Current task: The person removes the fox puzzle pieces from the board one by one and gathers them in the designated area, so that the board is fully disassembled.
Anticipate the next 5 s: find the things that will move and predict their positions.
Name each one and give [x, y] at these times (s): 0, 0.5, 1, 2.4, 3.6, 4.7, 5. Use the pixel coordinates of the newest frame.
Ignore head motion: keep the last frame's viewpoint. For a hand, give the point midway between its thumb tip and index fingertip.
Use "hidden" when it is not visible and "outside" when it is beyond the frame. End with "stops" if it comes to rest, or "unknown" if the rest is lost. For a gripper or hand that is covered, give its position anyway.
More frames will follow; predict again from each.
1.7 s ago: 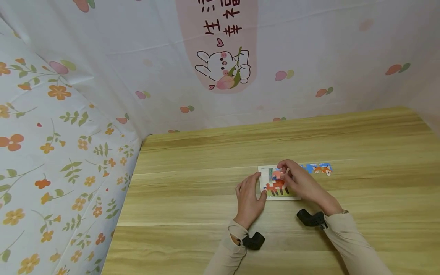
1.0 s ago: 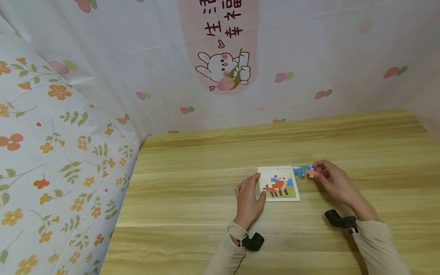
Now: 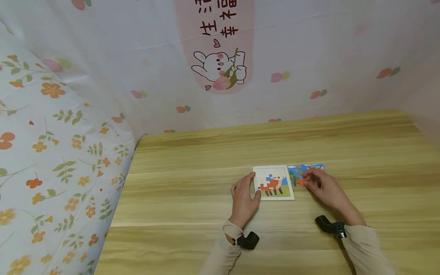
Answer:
right hand: [308, 180] [306, 181] [306, 181] [280, 182] stops

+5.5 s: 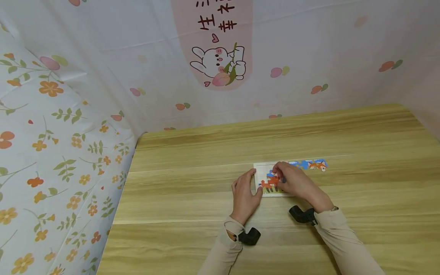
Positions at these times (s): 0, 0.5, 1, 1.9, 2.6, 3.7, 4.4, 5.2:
puzzle piece with fox back and sky: [274, 178] [278, 175] [291, 174] [310, 174] [310, 177] [311, 178] hidden hidden
right hand: [279, 179] [282, 177] [297, 175] [318, 174] [319, 178] [318, 178] [299, 180] [289, 180]

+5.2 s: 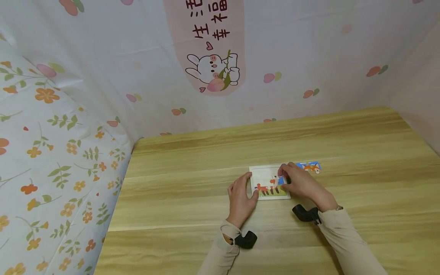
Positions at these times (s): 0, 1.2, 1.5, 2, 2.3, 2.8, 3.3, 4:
puzzle piece with fox chest and sky: [279, 180] [288, 180] [305, 178] [321, 178] stops
right hand: [283, 183] [295, 182] [310, 181] [326, 180] [327, 181] [326, 181] [326, 181] [328, 178]

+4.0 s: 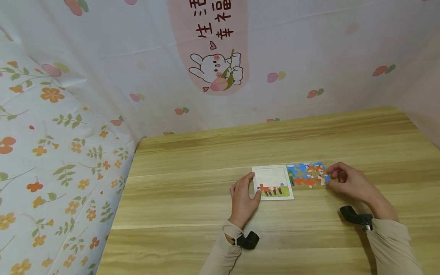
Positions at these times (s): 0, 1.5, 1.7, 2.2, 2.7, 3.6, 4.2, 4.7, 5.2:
corner puzzle piece with orange fur and grass: [263, 191] [262, 190] [263, 191] [263, 191] [262, 190] [263, 190] [263, 190] [275, 187] [297, 186]
right hand: [332, 179] [269, 193] [268, 193] [268, 193] [268, 193] [268, 192] [269, 192] [282, 189] [302, 189]

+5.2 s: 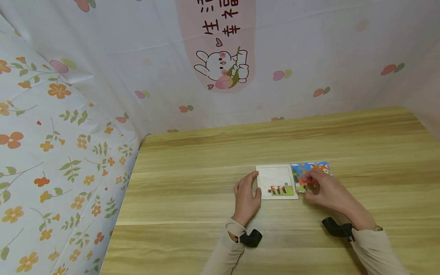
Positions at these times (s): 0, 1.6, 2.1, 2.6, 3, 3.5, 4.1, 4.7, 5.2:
right hand: [307, 189] [311, 198] [309, 196] [293, 196] [284, 191] stops

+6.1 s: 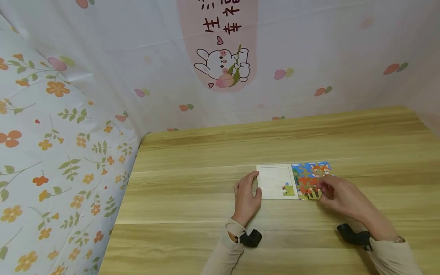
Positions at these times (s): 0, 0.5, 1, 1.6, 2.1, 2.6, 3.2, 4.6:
green grass corner puzzle piece: [289, 191] [289, 191] [289, 191] [289, 191] [289, 191] [289, 191] [289, 190] [307, 188]
right hand: [324, 194] [331, 196] [329, 196] [329, 196] [328, 197] [296, 194] [289, 192] [309, 189]

